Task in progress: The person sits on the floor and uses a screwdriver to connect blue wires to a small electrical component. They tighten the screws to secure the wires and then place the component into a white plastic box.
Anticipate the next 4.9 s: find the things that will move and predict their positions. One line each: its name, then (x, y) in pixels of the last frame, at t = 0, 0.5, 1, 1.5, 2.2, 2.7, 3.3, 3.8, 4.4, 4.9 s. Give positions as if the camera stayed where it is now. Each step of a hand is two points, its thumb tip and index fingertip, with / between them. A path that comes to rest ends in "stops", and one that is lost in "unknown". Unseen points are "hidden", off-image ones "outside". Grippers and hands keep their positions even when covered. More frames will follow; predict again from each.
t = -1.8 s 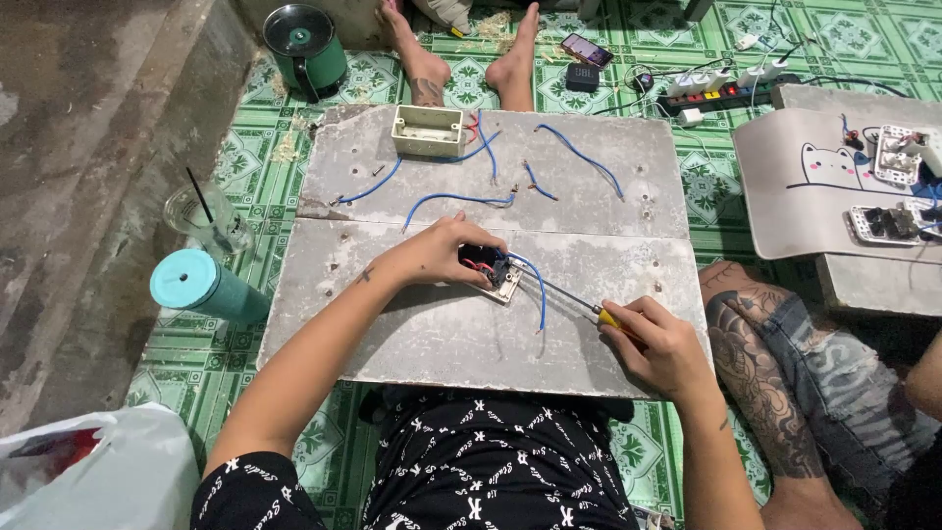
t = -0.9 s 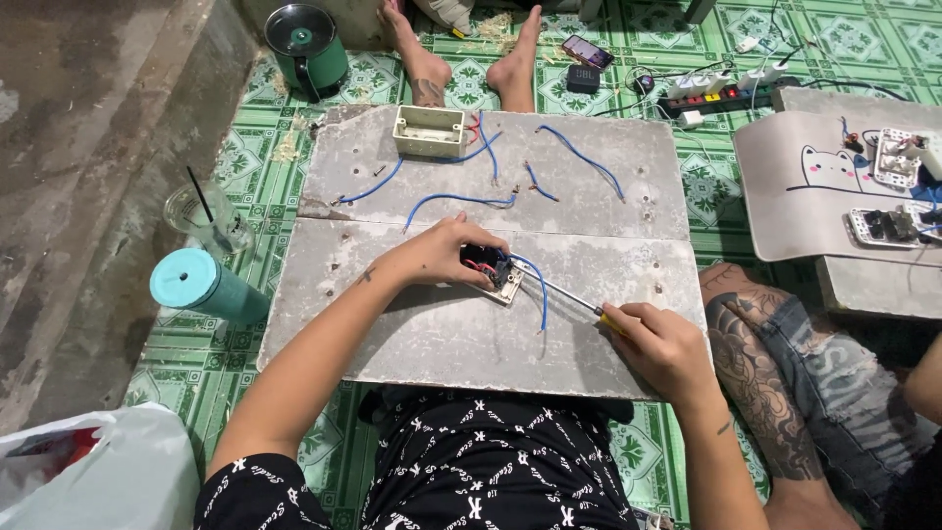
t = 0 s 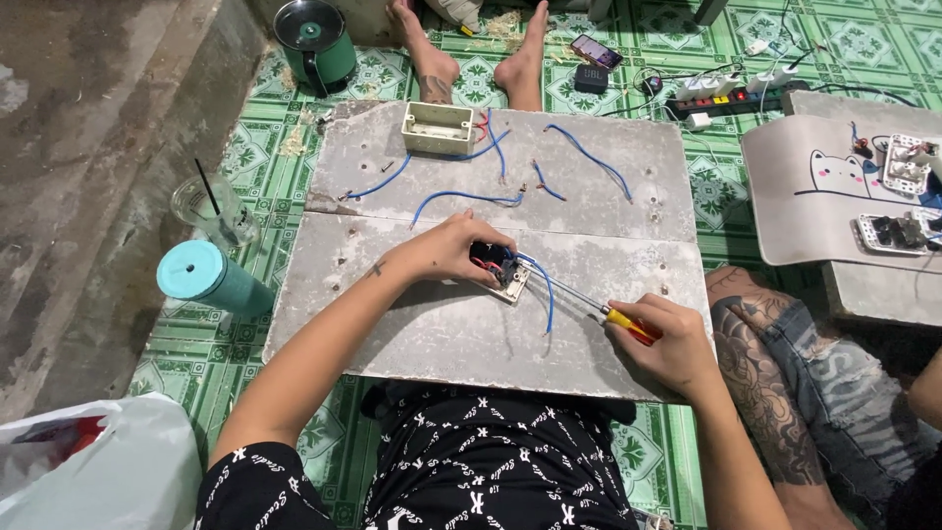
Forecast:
yellow and orange screwdriver: (593, 303) (598, 302) (596, 303) (596, 301) (612, 270) (653, 301) stops
left hand: (498, 290)/(517, 243) (499, 292)/(517, 244) (500, 294)/(519, 245) (501, 293)/(519, 243) (503, 277)/(519, 241) (504, 247)/(512, 243) (496, 244)/(504, 241) (502, 246)/(508, 242) stops
right hand: (611, 328)/(608, 307) (609, 326)/(608, 304) (616, 334)/(611, 299) (618, 331)/(609, 313) (633, 303)/(631, 269) (548, 290)/(534, 241) (526, 252)/(519, 248) (522, 247)/(514, 247) stops

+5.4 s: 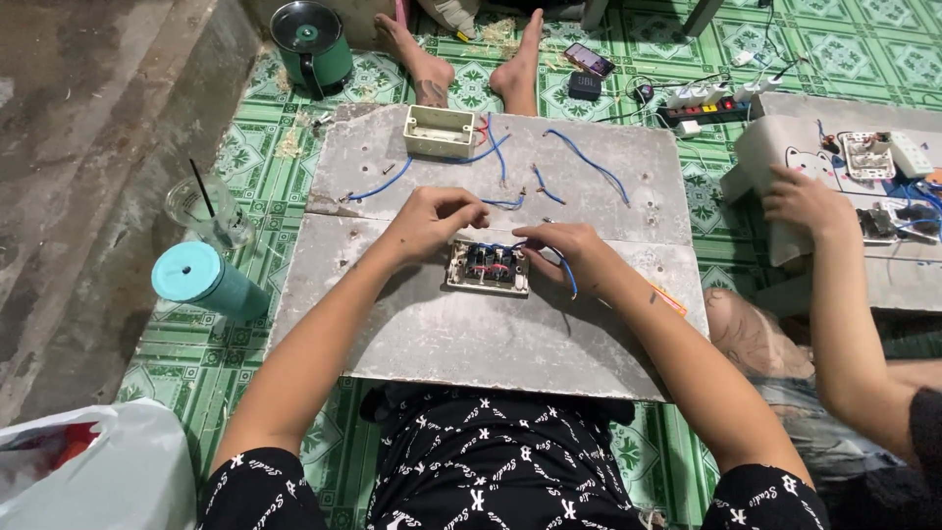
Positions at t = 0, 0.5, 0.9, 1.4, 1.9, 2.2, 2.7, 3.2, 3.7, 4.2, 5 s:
white and black switch plate with attached wires: (489, 268) (490, 269) (490, 268) (490, 268) (490, 268) (490, 268) (490, 268) (492, 267) (492, 251) (491, 242) (485, 244)
blue wire: (384, 184) (384, 184) (384, 184) (384, 184) (409, 182) (441, 179) (525, 230) (556, 208) (572, 217) (563, 217) (560, 204)
left hand: (480, 208)/(490, 215) (499, 245)/(503, 242) (483, 211)/(491, 208) (396, 186)/(400, 172) (391, 200)/(397, 196) (433, 186)/(439, 178) (503, 226)/(508, 224) (508, 281)/(497, 195) (503, 267)/(512, 218) (506, 255)/(502, 210) (501, 250)/(511, 222)
right hand: (526, 251)/(514, 237) (534, 249)/(527, 237) (530, 256)/(522, 245) (527, 260)/(523, 252) (528, 260)/(524, 254) (543, 252)/(526, 242) (529, 235)/(526, 228) (560, 214)/(565, 210) (572, 215)/(585, 216) (561, 215)/(570, 214) (572, 202)/(577, 204)

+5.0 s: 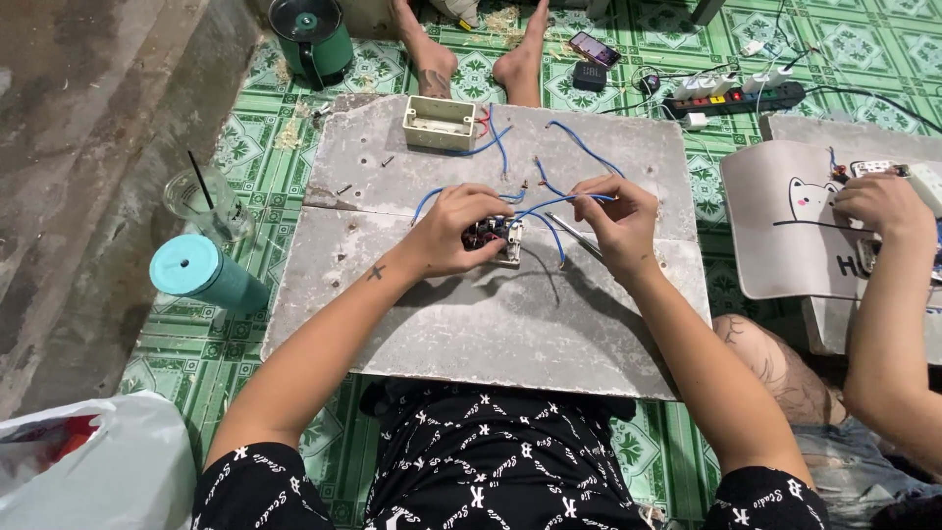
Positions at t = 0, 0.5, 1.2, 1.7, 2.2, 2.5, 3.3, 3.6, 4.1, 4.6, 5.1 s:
blue wire: (562, 199) (563, 197) (572, 221) (576, 231) (577, 243) (578, 250) (592, 233) (586, 238) (587, 232) (584, 230) (574, 228)
left hand: (502, 244)/(512, 216) (504, 233)/(506, 227) (511, 244)/(514, 245) (514, 242)/(518, 241) (511, 235)/(517, 239) (516, 244)/(515, 242) (519, 242)/(519, 225) (519, 242)/(524, 237) (519, 242)/(524, 246) (491, 235)/(497, 225) (482, 249)/(483, 238)
right hand: (575, 196)/(580, 198) (572, 195)/(577, 195) (545, 228)/(553, 225) (539, 241)/(547, 234) (533, 238)/(532, 243) (538, 240)/(537, 251) (543, 236)/(552, 235) (532, 241)/(543, 240) (534, 240)/(546, 238) (537, 235)/(544, 233) (529, 238)/(535, 233)

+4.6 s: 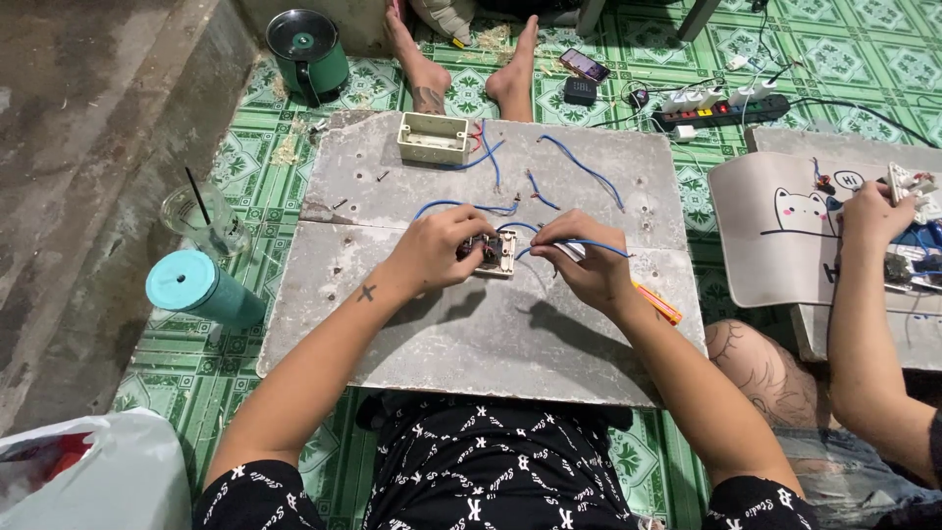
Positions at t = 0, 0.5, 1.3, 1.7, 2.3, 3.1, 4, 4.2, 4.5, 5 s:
blue wire: (574, 240) (565, 238) (507, 199) (502, 200) (502, 201) (500, 202) (501, 202) (500, 202) stops
left hand: (484, 246)/(490, 237) (476, 260)/(477, 249) (453, 249)/(473, 215) (452, 248)/(461, 242) (458, 240)/(467, 249) (466, 249)/(473, 249) (463, 248)/(468, 254) stops
right hand: (529, 245)/(535, 244) (521, 248)/(527, 244) (472, 225)/(477, 214) (469, 220)/(473, 212) (474, 219)/(477, 212) (474, 223)/(474, 208) (473, 218)/(476, 211) (472, 221)/(474, 211) (462, 241)/(460, 225) (465, 234)/(463, 225)

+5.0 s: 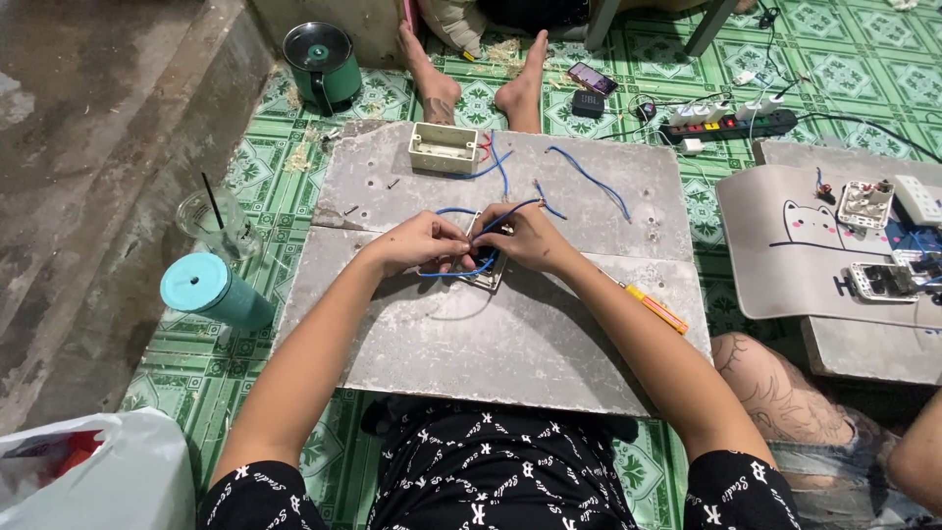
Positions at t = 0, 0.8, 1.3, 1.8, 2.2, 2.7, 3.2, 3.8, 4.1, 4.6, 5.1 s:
blue wire: (502, 216) (504, 215) (507, 216) (508, 214) (509, 213) (508, 213) (509, 213) (497, 219) (483, 223) (461, 216) (451, 226)
left hand: (467, 250)/(474, 256) (468, 252)/(472, 257) (467, 250)/(458, 250) (457, 245)/(463, 244) (467, 242)/(467, 246) (472, 243)/(474, 252) (469, 248)/(471, 251) (458, 267)/(465, 249) (457, 267)/(465, 249) (455, 257)/(460, 253) (449, 256)/(450, 255)

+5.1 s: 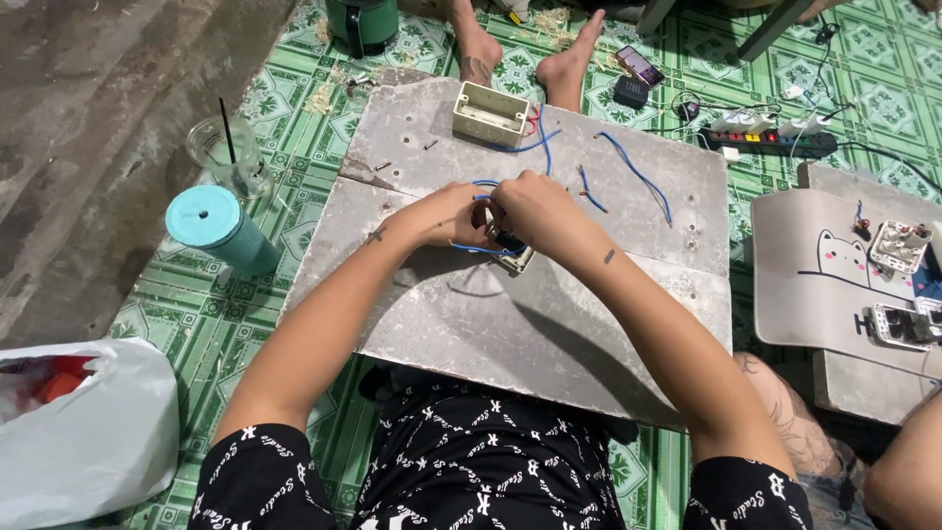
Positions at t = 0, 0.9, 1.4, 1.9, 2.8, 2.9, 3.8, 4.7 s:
white and black switch plate with attached wires: (506, 241) (508, 245) (511, 241) (514, 240) (520, 235) (522, 235) (523, 237) (530, 233)
blue wire: (490, 202) (494, 233) (503, 228) (518, 231) (548, 236) (543, 239) (525, 251) (563, 201)
left hand: (486, 233)/(485, 232) (488, 236)/(502, 230) (493, 242)/(500, 231) (496, 244)/(503, 232) (513, 265)/(501, 242) (512, 265)/(501, 243) (509, 260)/(503, 245) (508, 250)/(509, 244)
right hand: (507, 225)/(510, 220) (510, 230)/(510, 228) (513, 229)/(503, 225) (512, 226)/(508, 226) (519, 232)/(515, 240) (517, 234)/(515, 242) (517, 230)/(509, 241) (579, 201)/(563, 195)

